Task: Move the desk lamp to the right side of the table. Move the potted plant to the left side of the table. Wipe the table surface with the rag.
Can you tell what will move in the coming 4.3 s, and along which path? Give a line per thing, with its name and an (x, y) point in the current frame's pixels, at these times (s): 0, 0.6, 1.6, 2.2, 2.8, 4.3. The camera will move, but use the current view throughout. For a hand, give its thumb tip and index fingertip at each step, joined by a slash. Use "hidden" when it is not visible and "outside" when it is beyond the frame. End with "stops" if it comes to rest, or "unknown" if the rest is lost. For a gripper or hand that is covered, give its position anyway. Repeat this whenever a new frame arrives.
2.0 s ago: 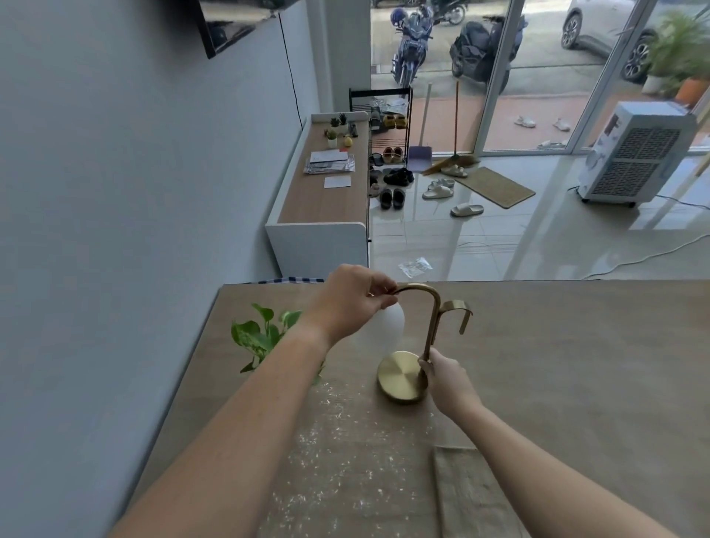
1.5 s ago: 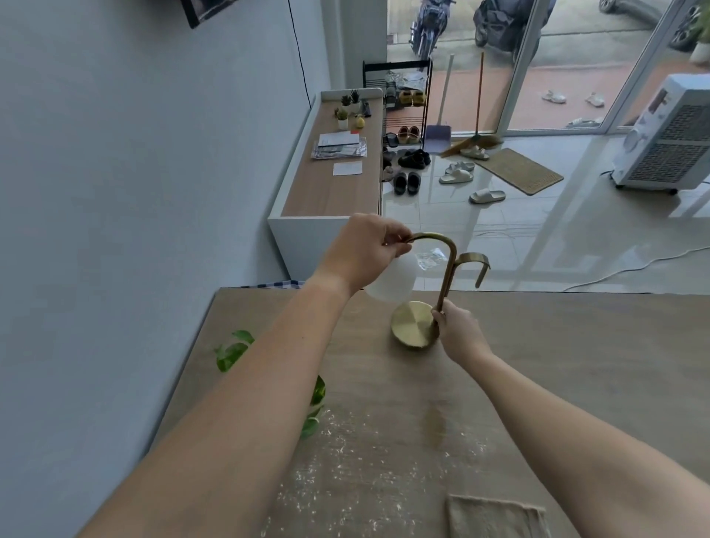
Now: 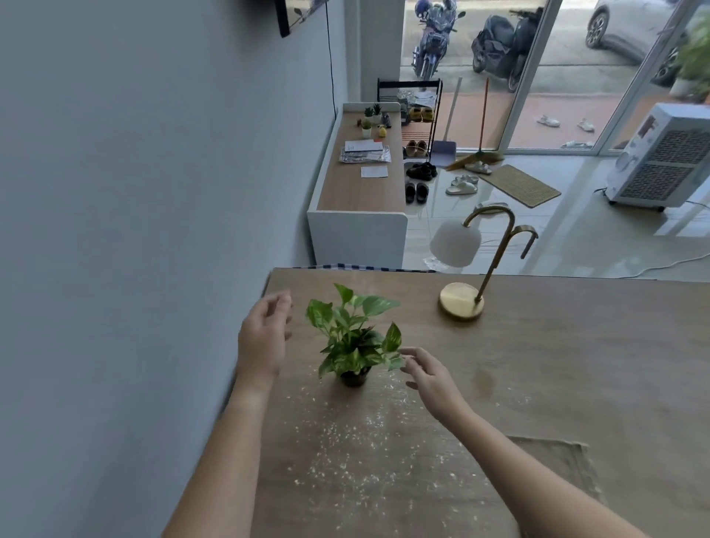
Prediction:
green plant in black pot: (354, 342) (354, 342) (380, 275) (376, 261) (373, 266) (373, 266)
folded beige rag: (558, 471) (558, 471) (558, 471) (558, 471) (558, 471) (544, 433)
left hand: (282, 295)/(291, 295) (310, 346)/(334, 351) (347, 280)/(366, 286) (355, 258)/(366, 266) (338, 348)/(329, 332) (335, 464)/(305, 441)
right hand: (408, 358)/(398, 354) (381, 369)/(374, 362) (405, 299)/(396, 290) (392, 286)/(389, 276) (440, 348)/(435, 329) (509, 415)/(510, 387)

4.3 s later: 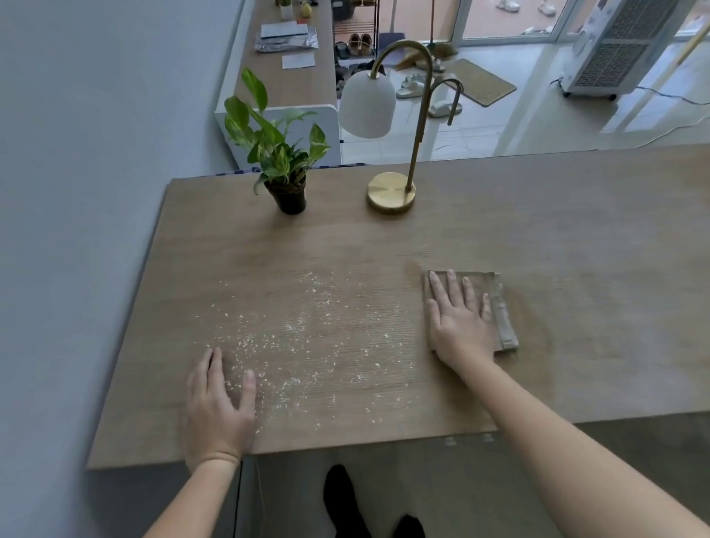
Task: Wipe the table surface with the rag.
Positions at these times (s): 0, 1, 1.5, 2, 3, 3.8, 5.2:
folded beige rag: (469, 312) (503, 328) (528, 335) (514, 314) (464, 263) (440, 295) (445, 332)
right hand: (434, 299)/(437, 271) (465, 317)/(465, 288) (487, 317)/(491, 289) (479, 295)/(485, 271) (435, 249)/(442, 228) (412, 295)/(406, 269) (409, 317)/(416, 286)

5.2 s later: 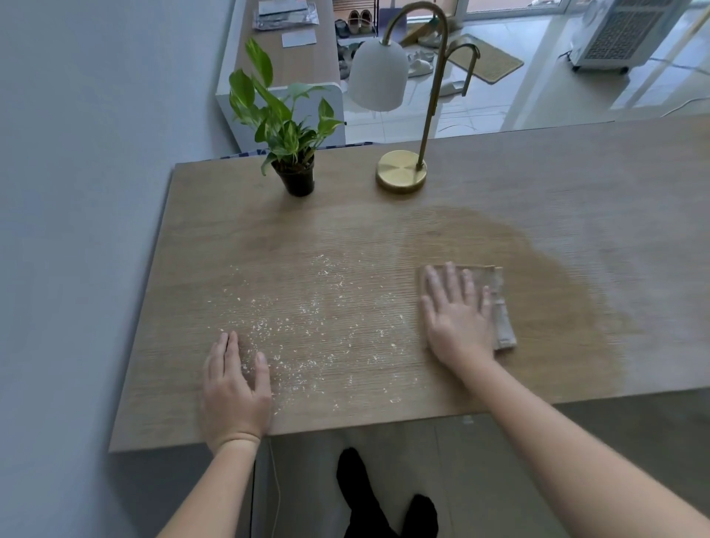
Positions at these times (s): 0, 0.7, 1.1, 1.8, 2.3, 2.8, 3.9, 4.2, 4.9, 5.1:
folded beige rag: (466, 308) (486, 357) (523, 300) (432, 281) (421, 264) (399, 268) (405, 301) (480, 303) (465, 306) (410, 359)
right hand: (426, 295)/(432, 264) (444, 364)/(437, 327) (483, 282)/(493, 255) (396, 278)/(393, 249) (387, 257)/(385, 231) (364, 262)/(359, 236) (369, 305)/(363, 276) (442, 295)/(435, 267) (427, 287)/(437, 261) (369, 364)/(365, 327)

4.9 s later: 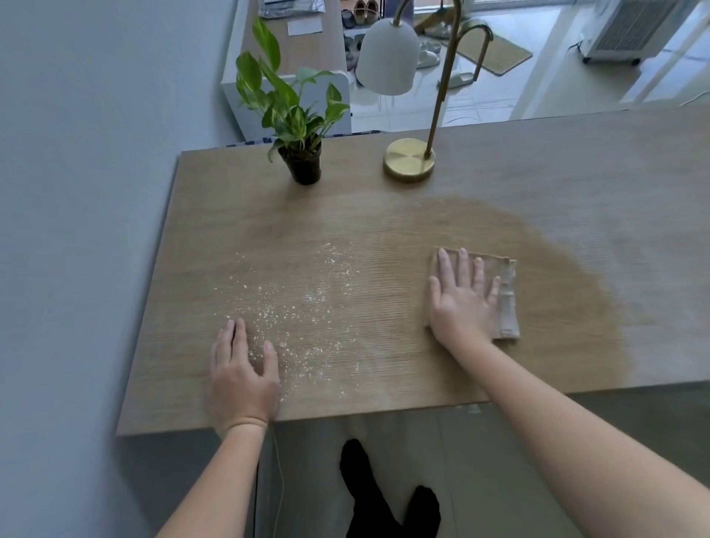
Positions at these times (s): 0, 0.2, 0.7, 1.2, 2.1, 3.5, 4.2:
folded beige rag: (474, 295) (418, 346) (446, 310) (464, 258) (410, 270) (355, 225) (413, 251)
left hand: (267, 343)/(239, 323) (267, 344)/(239, 324) (265, 343)/(238, 324) (264, 342)/(238, 322) (191, 351)/(174, 329) stops
right hand: (435, 276)/(445, 249) (376, 351)/(373, 314) (407, 300)/(411, 267) (429, 241)/(440, 218) (374, 270)/(370, 241) (320, 216)/(324, 194) (378, 245)/(377, 222)

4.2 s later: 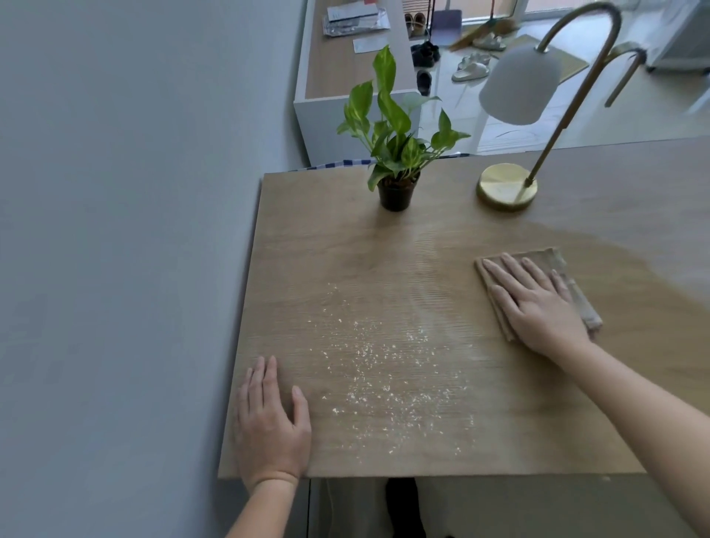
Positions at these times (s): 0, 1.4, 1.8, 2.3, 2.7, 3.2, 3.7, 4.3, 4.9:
folded beige rag: (537, 295) (472, 263) (479, 260) (519, 270) (487, 341) (483, 360) (517, 353) (536, 396) (613, 419)
right hand: (495, 285)/(488, 258) (434, 247)/(439, 224) (441, 247)/(440, 224) (479, 258)/(481, 231) (439, 339)/(439, 299) (439, 347)/(445, 308) (472, 333)/(484, 299) (488, 378)/(489, 337) (561, 400)/(560, 357)

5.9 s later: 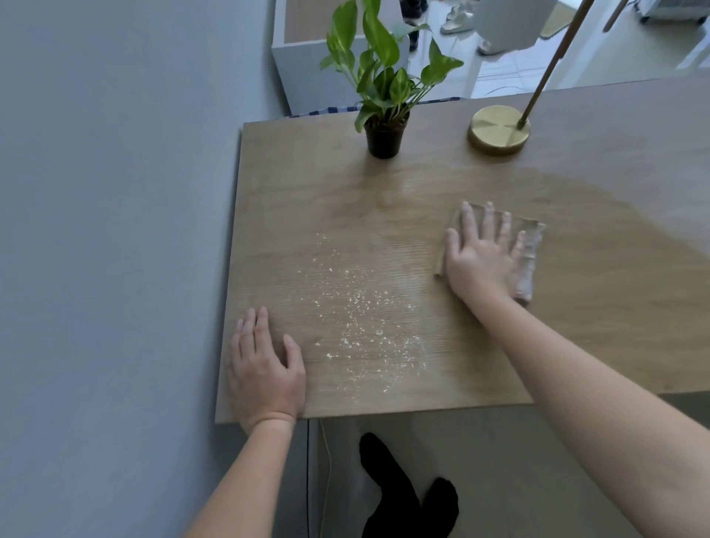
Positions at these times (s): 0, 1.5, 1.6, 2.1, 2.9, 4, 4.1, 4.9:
folded beige rag: (491, 252) (516, 355) (527, 320) (500, 330) (450, 309) (400, 361) (445, 353) (484, 307)
right hand: (453, 231)/(469, 205) (470, 351)/(465, 311) (485, 303)/(487, 267) (457, 325)/(451, 287) (410, 309)/(405, 272) (353, 371)/(345, 329) (402, 360)/(392, 319) (441, 289)/(451, 256)

